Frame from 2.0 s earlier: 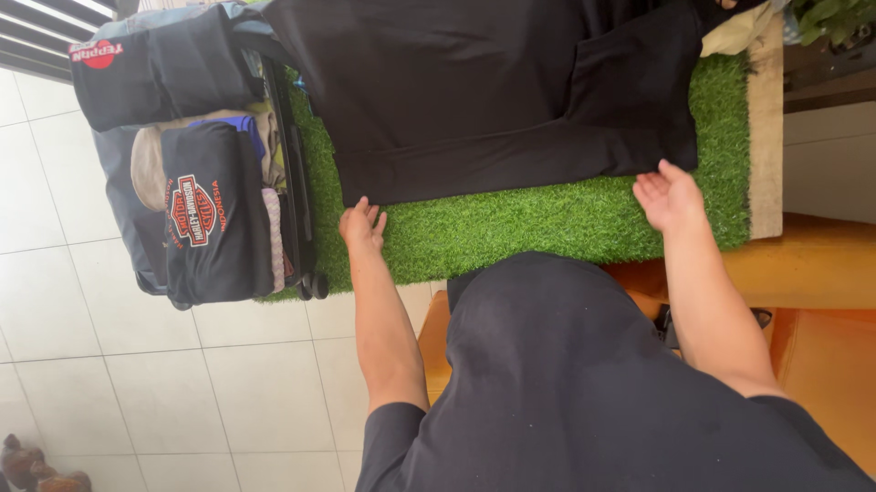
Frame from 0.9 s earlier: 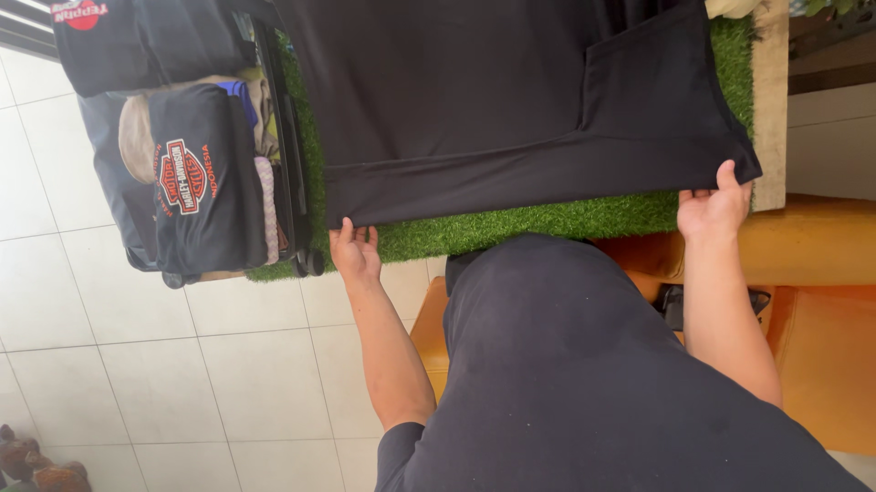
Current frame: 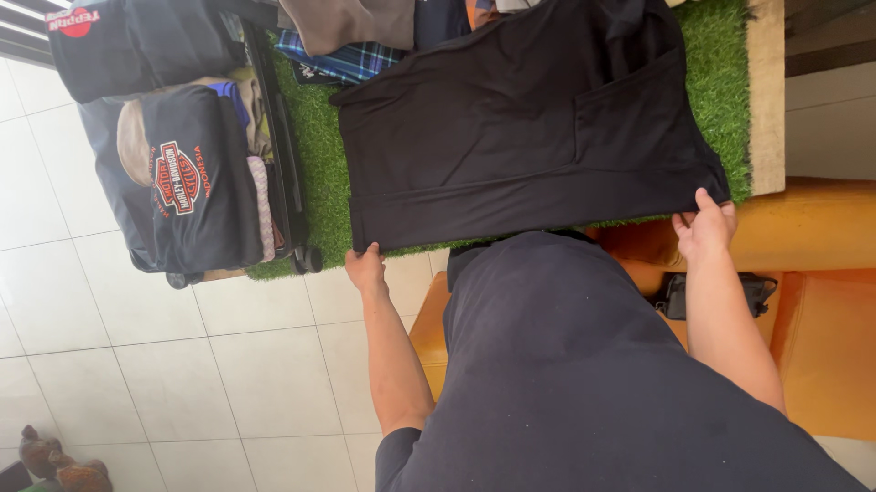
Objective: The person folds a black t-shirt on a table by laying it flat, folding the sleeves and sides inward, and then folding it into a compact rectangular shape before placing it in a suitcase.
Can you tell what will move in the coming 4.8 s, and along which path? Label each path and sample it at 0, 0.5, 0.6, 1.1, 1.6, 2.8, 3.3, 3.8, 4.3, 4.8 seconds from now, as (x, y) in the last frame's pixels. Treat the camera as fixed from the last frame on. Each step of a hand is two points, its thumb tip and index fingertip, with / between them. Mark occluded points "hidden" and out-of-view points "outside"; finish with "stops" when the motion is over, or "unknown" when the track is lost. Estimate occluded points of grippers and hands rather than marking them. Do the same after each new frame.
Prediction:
black t-shirt with white logo: (523, 137) (532, 128) (532, 128) (538, 112) (537, 83) (532, 93) (533, 115) (538, 136) (536, 141) (531, 142)
left hand: (375, 243)/(370, 247) (367, 230)/(345, 231) (370, 212)/(347, 210) (416, 95)/(399, 75) outside outside (374, 85)/(378, 68) (367, 140)/(366, 135) (368, 159)/(369, 152) (487, 169)/(493, 137)
right hand: (701, 190)/(711, 186) (736, 128)/(776, 110) (729, 100)/(767, 75) outside outside outside outside (691, 69)/(656, 73) (674, 122)/(651, 120) (629, 133)/(611, 120)

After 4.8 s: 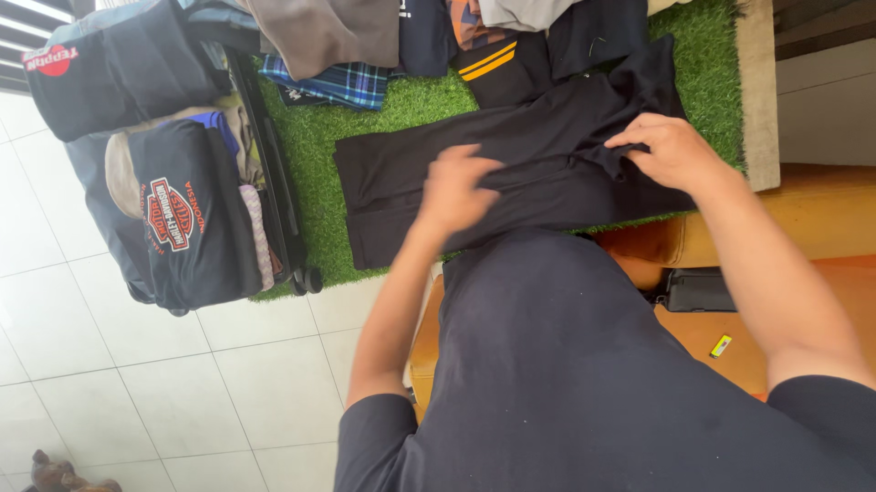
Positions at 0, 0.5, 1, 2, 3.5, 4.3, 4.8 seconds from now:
black t-shirt with white logo: (527, 161) (535, 156) (527, 154) (526, 144) (524, 153) (534, 149) (530, 142)
left hand: (485, 198)/(490, 167) (595, 186)/(606, 141) (603, 193)/(619, 158) (608, 180)/(616, 167) (584, 142)/(578, 130) (553, 150)/(555, 120) (421, 140)/(416, 103)
right hand: (627, 156)/(609, 144) (660, 72)/(664, 62) (680, 40)/(684, 41) (620, 167)/(606, 144) (675, 115)/(678, 111) (619, 128)/(635, 99) (672, 37)/(680, 7)

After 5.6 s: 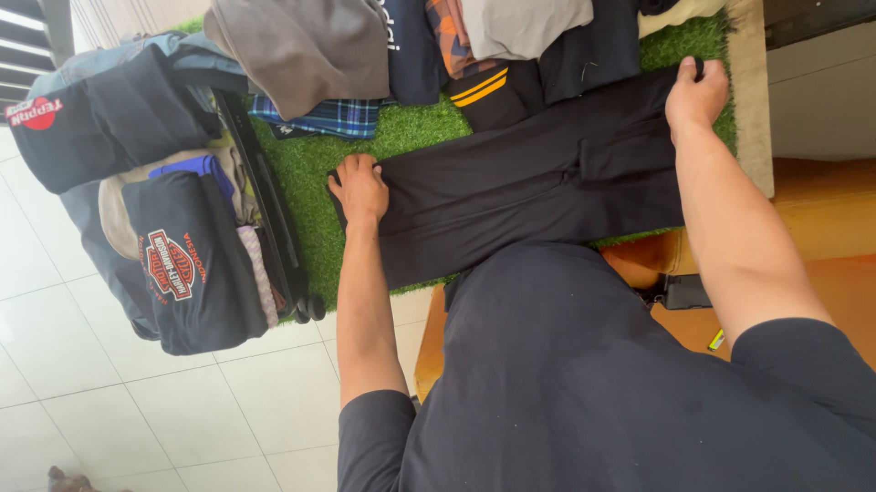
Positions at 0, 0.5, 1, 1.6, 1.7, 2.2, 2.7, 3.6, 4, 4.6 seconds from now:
black t-shirt with white logo: (527, 178) (519, 184) (509, 197) (493, 221) (495, 221) (509, 204) (509, 197) (506, 191) (501, 198) (481, 198)
left hand: (377, 170)/(373, 162) (341, 234)/(317, 230) (336, 225)/(331, 224) (357, 234)/(343, 208) (374, 232)/(359, 203) (371, 223)/(364, 201) (350, 173)/(356, 166) (359, 196)/(357, 193) (376, 227)/(363, 204) (342, 212)/(318, 175)
right hand: (686, 60)/(691, 73) (688, 139)/(705, 128) (526, 220)/(527, 207) (374, 302)/(376, 259) (376, 298)/(384, 252) (420, 269)/(423, 240) (428, 279)/(434, 236) (423, 281)/(428, 229) (416, 281)/(410, 238) (370, 299)/(362, 297)

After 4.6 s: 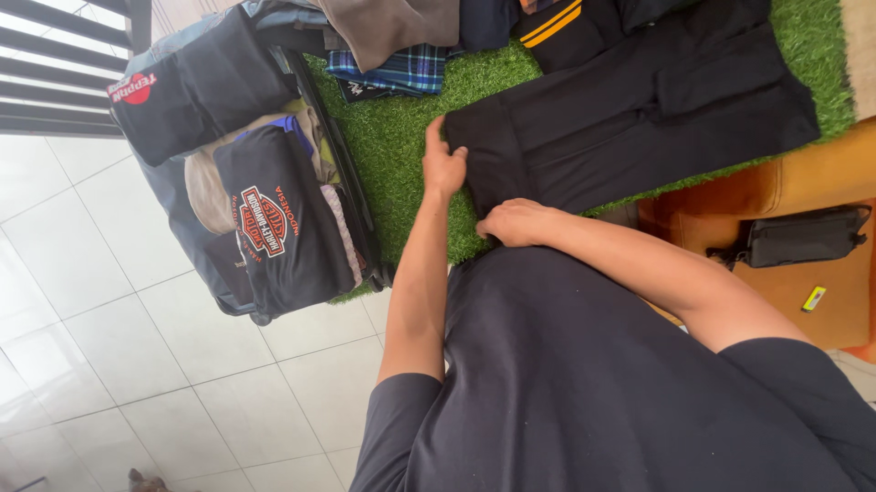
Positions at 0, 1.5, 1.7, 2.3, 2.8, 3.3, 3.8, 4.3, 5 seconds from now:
black t-shirt with white logo: (623, 116) (631, 114) (631, 110) (632, 111) (638, 108) (634, 113) (612, 113) (561, 131) (566, 116)
left hand: (464, 151)/(441, 114) (512, 167)/(493, 152) (533, 193)/(506, 177) (544, 203)/(515, 187) (549, 201)/(520, 187) (532, 161)/(510, 155) (515, 161)/(498, 137) (467, 171)/(447, 144) (518, 164)/(487, 119)
right hand: (499, 234)/(487, 235) (571, 174)/(567, 161) (561, 110)/(560, 79) (552, 71)/(555, 69) (553, 73)/(559, 62) (574, 138)/(573, 102) (538, 151)/(538, 112) (491, 167)/(490, 129) (517, 132)/(504, 130)

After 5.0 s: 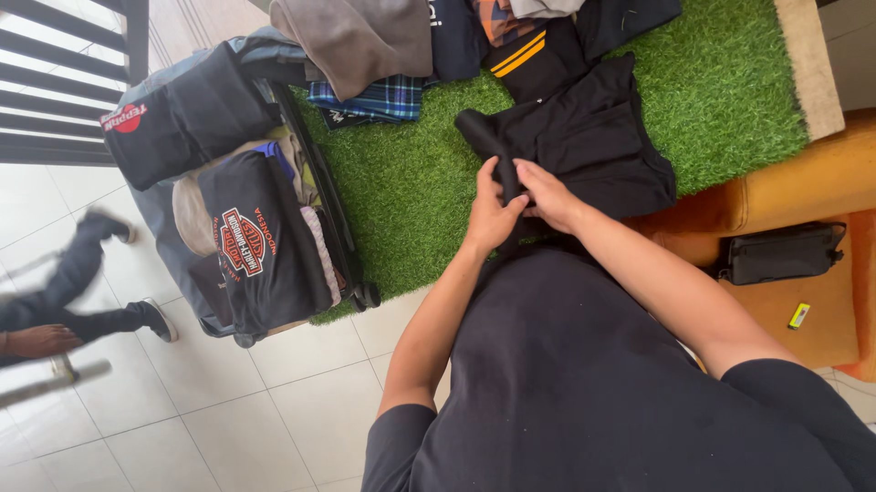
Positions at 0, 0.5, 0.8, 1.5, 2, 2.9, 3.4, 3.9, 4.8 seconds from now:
black t-shirt with white logo: (568, 153) (581, 151) (582, 149) (541, 159) (498, 178) (502, 177) (492, 173) stops
left hand: (524, 199)/(494, 157) (530, 188)/(527, 167) (495, 142)/(481, 119) (455, 144)/(451, 135) (418, 153)/(413, 150) (427, 146)/(407, 136) (415, 160)/(414, 155) (433, 199)/(403, 190) (470, 256)/(463, 238)
right hand: (522, 168)/(509, 165) (547, 181)/(547, 163) (551, 213)/(570, 164) (549, 225)/(536, 177) (501, 257)/(485, 215) (518, 190)/(516, 173) (515, 101)/(518, 96) (512, 176)/(509, 164) (543, 226)/(537, 221)

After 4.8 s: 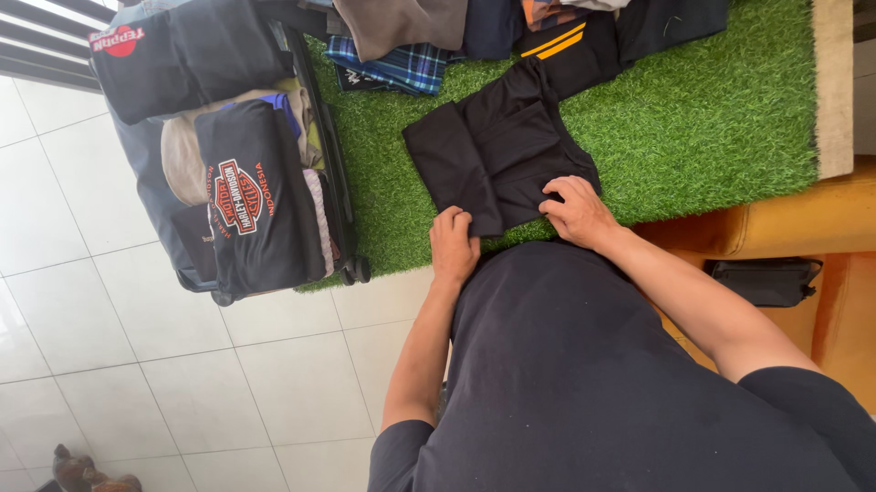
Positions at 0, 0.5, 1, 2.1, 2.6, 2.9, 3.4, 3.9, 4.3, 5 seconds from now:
black t-shirt with white logo: (500, 153) (504, 149) (504, 155) (498, 157) (515, 148) (522, 145) (528, 144) (511, 157) (468, 149) (500, 153)
left hand: (471, 235)/(466, 216) (485, 239)/(483, 224) (449, 211)/(433, 198) (479, 185)/(448, 152) (545, 167)/(511, 125) (525, 166)/(520, 146) (497, 143)/(474, 120) (500, 169)/(478, 118) (434, 173)/(397, 152) (451, 182)/(425, 167)
right hand: (549, 215)/(544, 209) (596, 200)/(589, 199) (563, 195)/(549, 178) (488, 200)/(480, 160) (536, 119)/(517, 135) (547, 137)/(534, 124) (560, 152)/(576, 132) (532, 192)/(537, 182) (525, 121)/(531, 102) (569, 158)/(580, 167)

